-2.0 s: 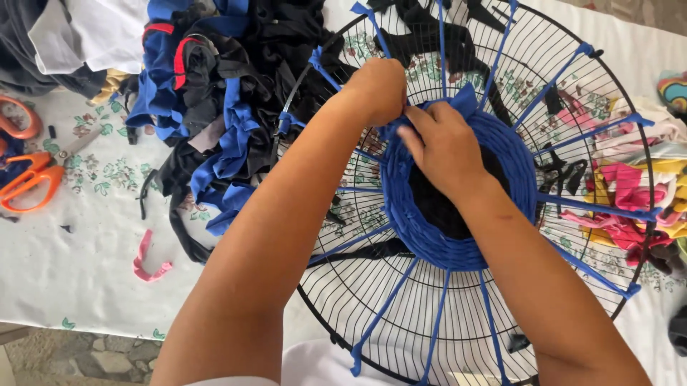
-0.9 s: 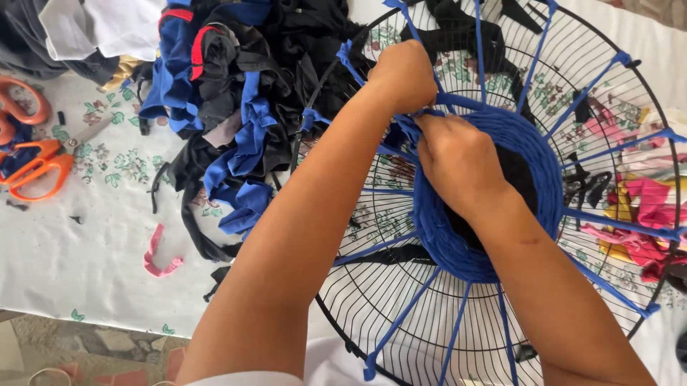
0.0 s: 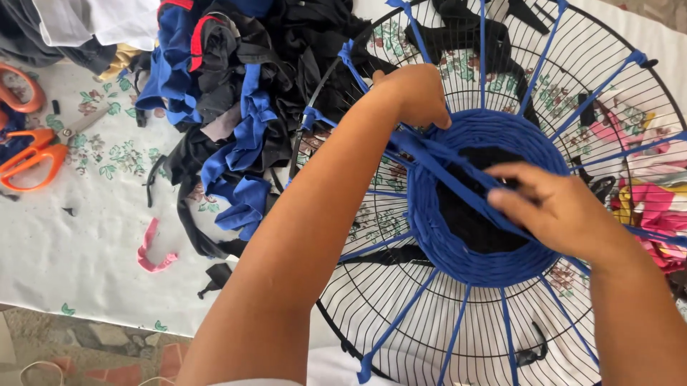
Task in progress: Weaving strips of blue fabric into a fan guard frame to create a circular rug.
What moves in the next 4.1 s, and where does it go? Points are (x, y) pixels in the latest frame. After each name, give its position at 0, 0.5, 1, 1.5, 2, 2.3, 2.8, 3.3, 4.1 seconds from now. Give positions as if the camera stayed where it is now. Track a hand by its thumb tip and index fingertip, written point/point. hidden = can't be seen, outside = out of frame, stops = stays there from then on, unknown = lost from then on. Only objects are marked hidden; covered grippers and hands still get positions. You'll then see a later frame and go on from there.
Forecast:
wire fan guard with woven rug: (488, 198) (491, 200) (488, 198) (492, 198) (488, 195) (500, 190) (493, 183) (487, 182) (485, 188)
blue fabric strip: (462, 184) (535, 174) (471, 185) (380, 185) (402, 204) (462, 220) (538, 200) (532, 211) (527, 220)
left hand: (443, 128)/(421, 122) (447, 130)/(434, 127) (440, 131)/(424, 128) (440, 131)/(432, 127) (436, 127)/(425, 126) (436, 130)/(426, 127) (428, 135)/(420, 132) (413, 141)/(406, 136) (410, 140)/(411, 135)
right hand: (496, 198)/(488, 181) (619, 127)/(606, 120) (487, 194)/(480, 175) (378, 219)/(386, 193) (420, 227)/(411, 203) (488, 217)/(481, 210) (595, 193)/(597, 195) (415, 213)/(420, 204) (395, 243)/(396, 242)

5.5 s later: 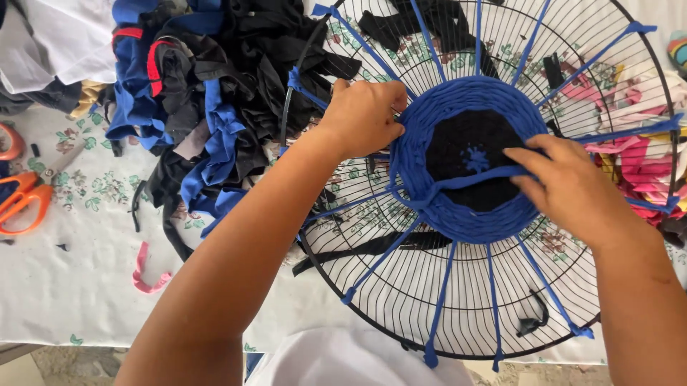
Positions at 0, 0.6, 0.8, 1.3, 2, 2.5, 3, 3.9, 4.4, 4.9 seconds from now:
wire fan guard with woven rug: (474, 160) (469, 148) (456, 148) (466, 147) (464, 148) (461, 146) (458, 144) (457, 133) stops
blue fabric strip: (488, 175) (489, 156) (463, 152) (530, 131) (409, 159) (415, 166) (476, 202) (498, 177) (489, 176) (501, 163)
left hand: (395, 132)/(397, 112) (403, 102)/(390, 97) (387, 96)/(381, 84) (394, 147)/(403, 141) (399, 152)/(384, 140) (393, 157)/(391, 155) (384, 167)/(386, 162) (389, 189)/(383, 174) (393, 159)/(390, 174) (377, 152)/(368, 159)
right hand: (515, 183)/(508, 152) (518, 184)/(520, 159) (509, 183)/(510, 170) (616, 133)/(618, 122) (402, 220)/(392, 208) (410, 233)/(401, 219) (537, 167)/(536, 169) (459, 196)/(471, 168) (410, 231)/(412, 227) (453, 210)/(468, 208)

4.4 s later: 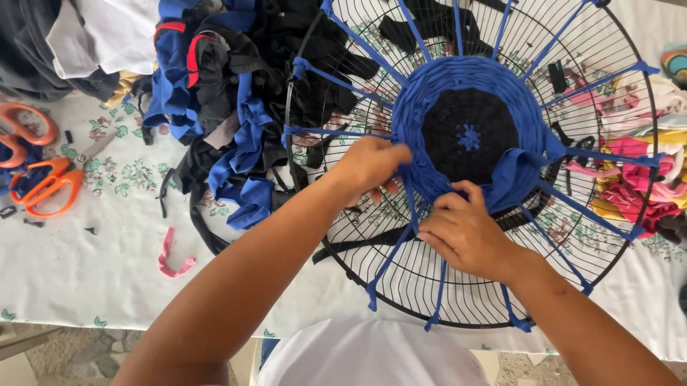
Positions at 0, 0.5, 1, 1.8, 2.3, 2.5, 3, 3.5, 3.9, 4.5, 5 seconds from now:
wire fan guard with woven rug: (468, 136) (468, 137) (458, 134) (453, 146) (449, 146) (451, 145) (449, 144) (454, 146) (449, 145) (451, 145) (449, 139)
blue fabric strip: (505, 182) (517, 169) (488, 185) (421, 198) (451, 207) (463, 205) (456, 150) (400, 189) (498, 181) (480, 183) (480, 183)
left hand: (407, 163)/(403, 178) (390, 155)/(381, 162) (381, 118)/(386, 101) (385, 142)/(375, 148) (383, 163)/(371, 152) (385, 158)/(361, 165) (379, 169)/(361, 163) (380, 171)/(364, 164) (381, 171)/(364, 167) (389, 149)/(369, 156) (376, 174)/(361, 185)
right hand: (422, 236)/(424, 232) (467, 216)/(482, 214) (455, 215)/(457, 204) (424, 201)/(443, 207) (462, 225)/(456, 177) (480, 219)/(477, 182) (500, 166)/(503, 154) (411, 243)/(408, 235) (534, 162)/(541, 159) (428, 229)/(448, 229) (421, 226)/(443, 228)

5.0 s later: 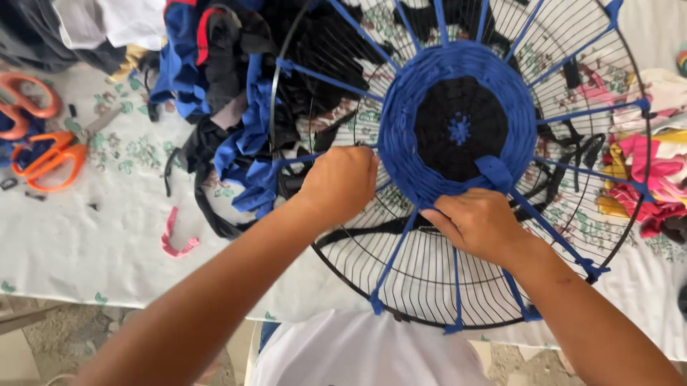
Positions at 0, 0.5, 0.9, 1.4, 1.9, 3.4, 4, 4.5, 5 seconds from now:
blue fabric strip: (488, 175) (481, 183) (477, 180) (478, 180) (468, 171) (481, 191) (533, 164) (496, 146) (497, 154)
left hand: (382, 163)/(366, 174) (397, 109)/(374, 118) (368, 116)/(363, 124) (384, 138)/(375, 148) (415, 100)/(379, 109) (407, 83)/(382, 75) (420, 203)/(418, 202) (430, 209)/(439, 204) (423, 196)/(444, 203)
right hand: (426, 217)/(448, 220) (415, 223)/(436, 226) (423, 217)/(441, 225) (432, 215)/(451, 223) (413, 212)/(436, 220) (495, 196)/(502, 182) (593, 141)/(588, 118) (544, 138)/(558, 132) (546, 135)/(550, 130)

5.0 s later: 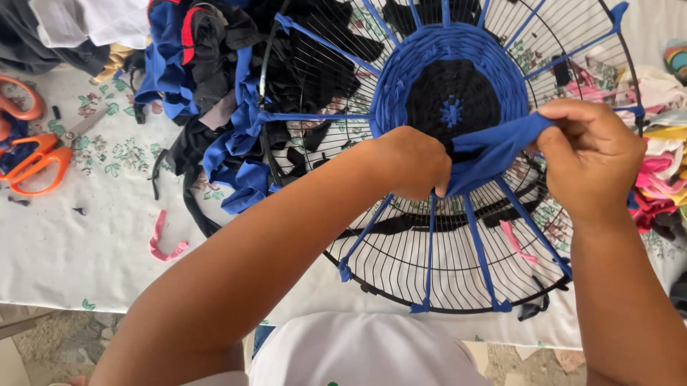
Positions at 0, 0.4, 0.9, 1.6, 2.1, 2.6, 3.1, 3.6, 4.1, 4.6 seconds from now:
wire fan guard with woven rug: (451, 112) (456, 113) (460, 114) (457, 116) (447, 112) (442, 123) (442, 120) (454, 115) stops
blue fabric strip: (496, 145) (535, 136) (522, 123) (526, 131) (563, 99) (479, 177) (470, 202) (470, 188) (450, 204) (448, 195)
left hand: (422, 186)/(442, 194) (451, 202)/(468, 191) (476, 179)/(444, 190) (456, 210)/(426, 209) (440, 175)/(454, 157) (452, 171)/(449, 152) (440, 180)/(451, 178) (445, 197)/(451, 194) (427, 200)/(428, 201) (422, 193)/(423, 194)
right hand: (544, 126)/(548, 120) (594, 102)/(593, 90) (605, 37)/(595, 49) (619, 55)/(612, 60) (637, 38)/(612, 53) (468, 212)/(466, 203) (469, 240)/(462, 232) (478, 220)/(476, 210) (508, 184)/(509, 172) (456, 214)/(463, 211)

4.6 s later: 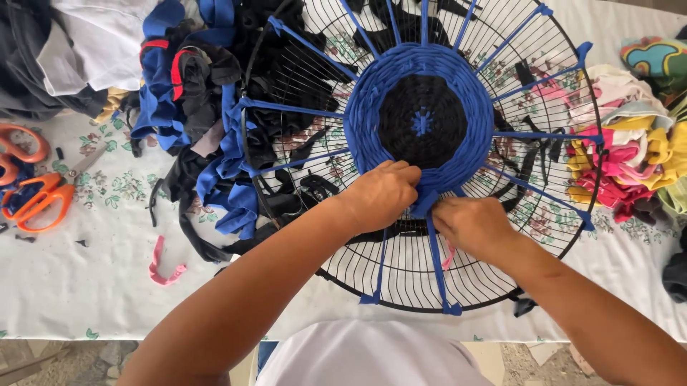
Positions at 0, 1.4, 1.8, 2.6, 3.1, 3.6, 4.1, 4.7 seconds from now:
wire fan guard with woven rug: (421, 122) (424, 120) (424, 122) (427, 129) (425, 128) (413, 136) (412, 142) (416, 146)
blue fabric strip: (425, 202) (535, 147) (479, 180) (523, 139) (544, 119) (506, 141) (493, 137) (486, 119)
left hand: (399, 202)/(401, 203) (458, 197)/(460, 196) (452, 211)/(445, 211) (444, 222)/(442, 218) (469, 163)/(484, 152) (497, 127)/(495, 121) (495, 115)/(490, 111) (500, 96)/(488, 90)
right hand: (435, 219)/(442, 216) (562, 139)/(553, 122) (482, 182)/(482, 173) (547, 123)/(544, 114) (580, 80)/(587, 58) (528, 132)/(525, 129) (538, 108)/(519, 103) (497, 111)/(510, 99)

